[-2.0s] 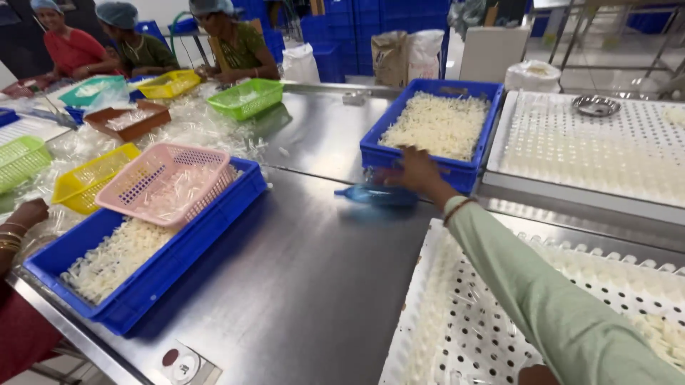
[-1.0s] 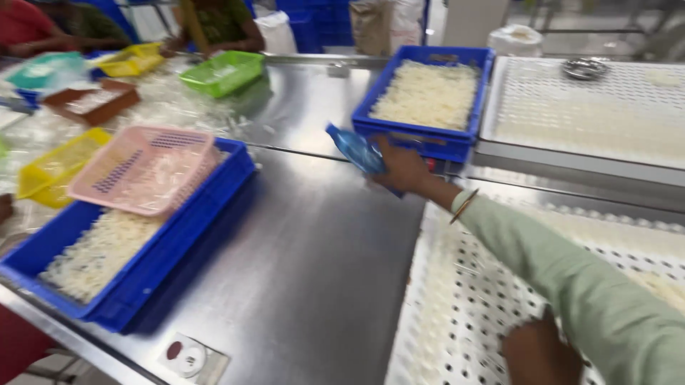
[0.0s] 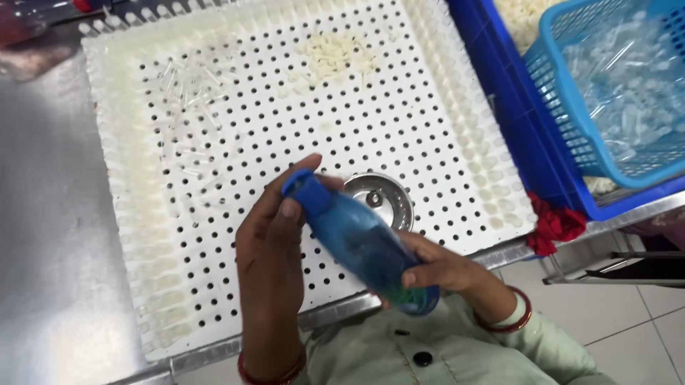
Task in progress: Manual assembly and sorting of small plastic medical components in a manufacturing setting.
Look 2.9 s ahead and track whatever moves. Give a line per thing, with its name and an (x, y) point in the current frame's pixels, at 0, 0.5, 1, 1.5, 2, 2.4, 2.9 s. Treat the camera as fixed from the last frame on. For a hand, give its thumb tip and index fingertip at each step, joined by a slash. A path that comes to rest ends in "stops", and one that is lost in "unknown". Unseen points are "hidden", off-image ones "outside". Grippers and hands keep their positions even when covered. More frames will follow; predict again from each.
blue plastic bottle: (362, 244) (401, 241) (450, 249) (483, 261) (487, 253) (485, 246) (486, 246)
left hand: (291, 200)/(312, 164) (337, 181)/(356, 167) (363, 142)/(381, 145) (304, 143)/(311, 167) (308, 134)/(315, 160) (292, 144)/(300, 164) (300, 138)/(309, 162)
right hand: (404, 279)/(361, 242) (452, 266)/(397, 277) (500, 297)/(456, 247) (499, 303)/(492, 237) (511, 298)/(498, 222) (513, 290)/(497, 217) (515, 288)/(497, 217)

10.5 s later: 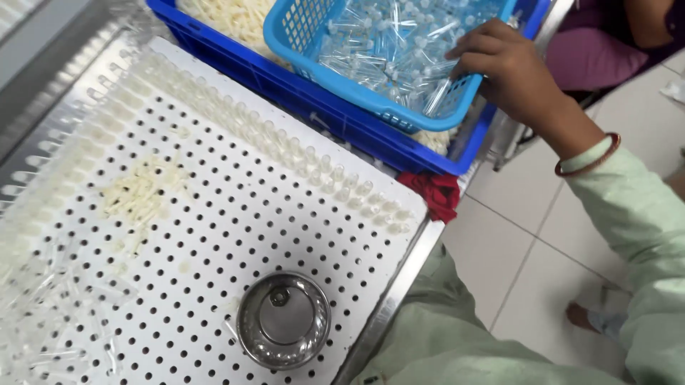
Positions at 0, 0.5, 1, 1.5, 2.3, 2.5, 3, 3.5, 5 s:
light blue basket of clear tubes: (387, 53) hidden hidden hidden (205, 24) stops
handful of white plastic spikes: hidden hidden hidden (339, 11) (12, 267) outside outside outside hidden

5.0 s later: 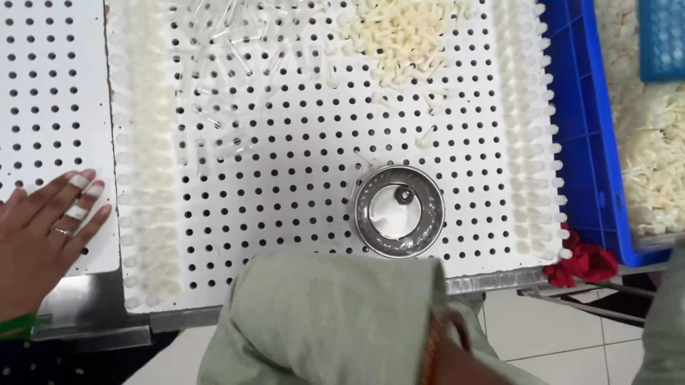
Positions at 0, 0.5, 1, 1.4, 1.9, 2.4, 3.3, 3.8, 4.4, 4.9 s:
light blue basket of clear tubes: (664, 38) outside outside outside outside outside outside hidden hidden hidden
clear plastic tube: hidden hidden (293, 95) (345, 211) (399, 253) (422, 236) (356, 262) (174, 325) hidden hidden
white plastic spike cap: hidden hidden hidden (448, 164) (492, 195) (459, 249) (375, 258) (187, 306) hidden hidden
clear plastic tube: hidden hidden hidden hidden hidden hidden hidden hidden (207, 206) (357, 260)
white plastic spike cap: hidden hidden hidden hidden hidden hidden hidden hidden (475, 189) (446, 225)
left hand: (30, 238)/(83, 206) (195, 121)/(181, 94) (302, 90)/(293, 87) (355, 218)/(363, 202) (397, 258)/(412, 241) (419, 238)/(418, 221) (355, 269)/(341, 257) (194, 320)/(177, 323) (217, 215)/(204, 206) (356, 261)/(357, 246)

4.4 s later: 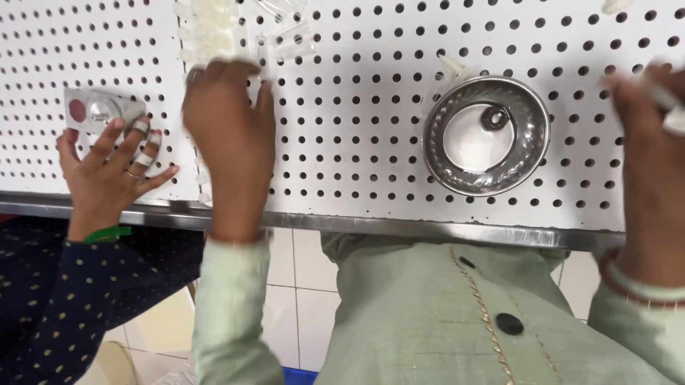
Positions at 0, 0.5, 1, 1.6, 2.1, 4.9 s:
clear plastic tube: (257, 81) (429, 163) (486, 129) (325, 151) (231, 197) hidden
white plastic spike cap: (626, 81) (559, 133) (541, 162) (346, 134) (244, 182) hidden
left hand: (268, 95)/(253, 81) (427, 164)/(432, 144) (480, 139)/(494, 120) (357, 160)/(343, 144) (248, 193)/(238, 175) (340, 91)/(332, 80)
right hand: (606, 98)/(621, 87) (558, 132)/(585, 137) (546, 177)/(561, 158) (598, 127)/(604, 112) (630, 92)/(634, 88) (651, 161)/(684, 139)

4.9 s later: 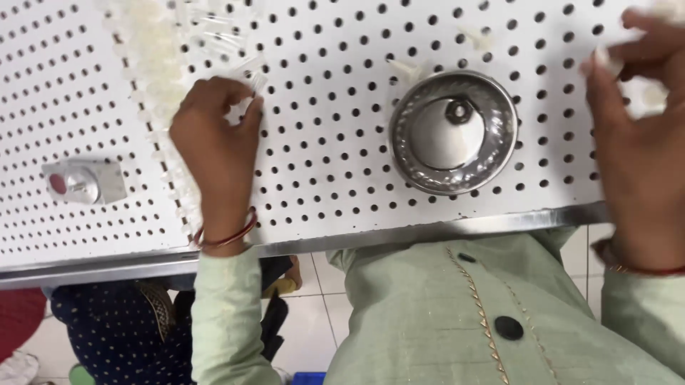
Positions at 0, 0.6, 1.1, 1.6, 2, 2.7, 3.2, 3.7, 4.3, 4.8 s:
clear plastic tube: (246, 96) (435, 130) (422, 169) (196, 199) hidden hidden hidden hidden hidden hidden
white plastic spike cap: (601, 60) (557, 84) (473, 179) (217, 180) hidden hidden hidden hidden hidden hidden
clear plastic tube: hidden hidden hidden hidden hidden (423, 127) (400, 179) (295, 186) (334, 231) (154, 194)
white plastic spike cap: hidden hidden hidden hidden hidden (547, 80) (464, 188) (334, 159) (374, 214) (173, 170)
left hand: (260, 100)/(246, 92) (430, 132)/(444, 120) (429, 183)/(429, 153) (223, 182)/(195, 177) (186, 144)/(171, 125) (412, 138)/(432, 120) (395, 176)/(397, 152) (322, 185)/(303, 164) (352, 233)/(331, 206) (183, 179)/(155, 176)
right hand: (600, 97)/(628, 66) (543, 90)/(566, 95) (480, 183)/(487, 166) unknown

